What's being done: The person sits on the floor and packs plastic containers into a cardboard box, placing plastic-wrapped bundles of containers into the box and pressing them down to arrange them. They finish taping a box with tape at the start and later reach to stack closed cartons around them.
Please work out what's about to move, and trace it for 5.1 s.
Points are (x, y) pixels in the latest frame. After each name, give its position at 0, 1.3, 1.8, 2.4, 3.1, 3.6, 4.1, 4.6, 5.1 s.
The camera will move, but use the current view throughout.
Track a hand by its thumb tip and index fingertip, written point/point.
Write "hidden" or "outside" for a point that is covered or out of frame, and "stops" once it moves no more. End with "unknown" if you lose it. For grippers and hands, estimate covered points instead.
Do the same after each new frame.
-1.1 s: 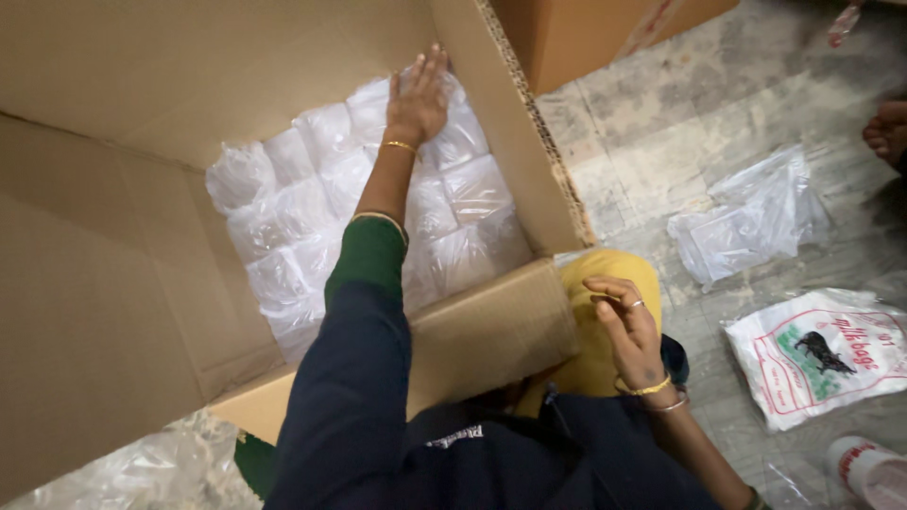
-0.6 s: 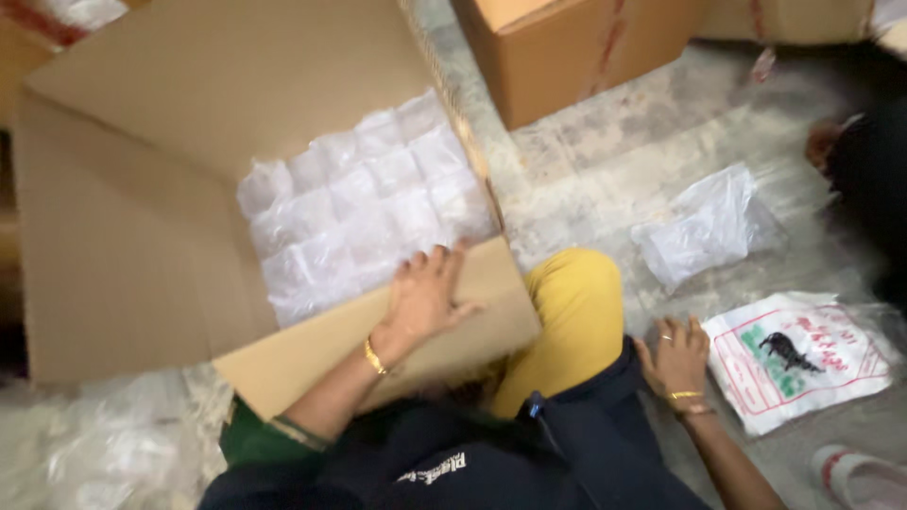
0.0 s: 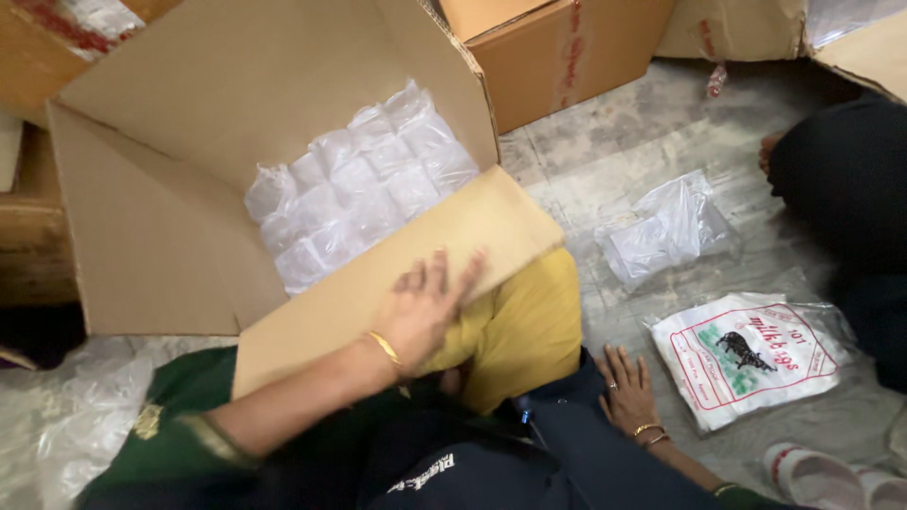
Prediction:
open cardboard box of plastic containers: (305, 198) (290, 169) (290, 169) (290, 169) (290, 169) hidden hidden hidden hidden
left hand: (444, 314)/(485, 241) outside outside outside outside outside outside outside outside
right hand: (596, 395)/(594, 348) (584, 422)/(586, 391) (493, 185)/(518, 171) outside outside outside outside outside outside

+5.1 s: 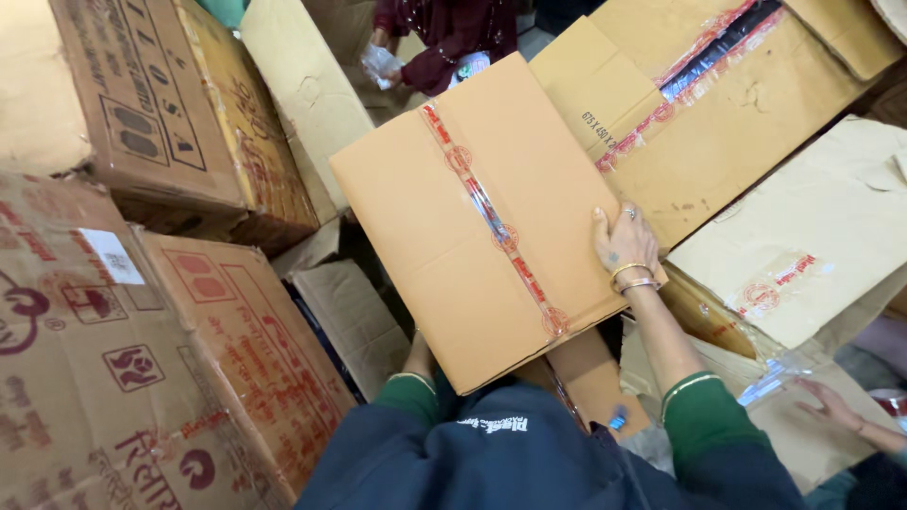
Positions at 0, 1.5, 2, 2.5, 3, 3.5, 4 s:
sealed orange carton with red tape: (489, 224) (360, 58) (343, 61) (267, 49) hidden hidden hidden
sealed orange carton with red tape: (493, 258) (493, 258) (493, 258) (493, 258) (482, 239) (489, 266) (512, 309)
left hand: (425, 268)/(450, 259) (304, 189)/(328, 160) (271, 149)/(293, 127) (268, 90)/(287, 104) (452, 152)/(422, 137) (464, 196)/(437, 187) (455, 228)/(442, 240)

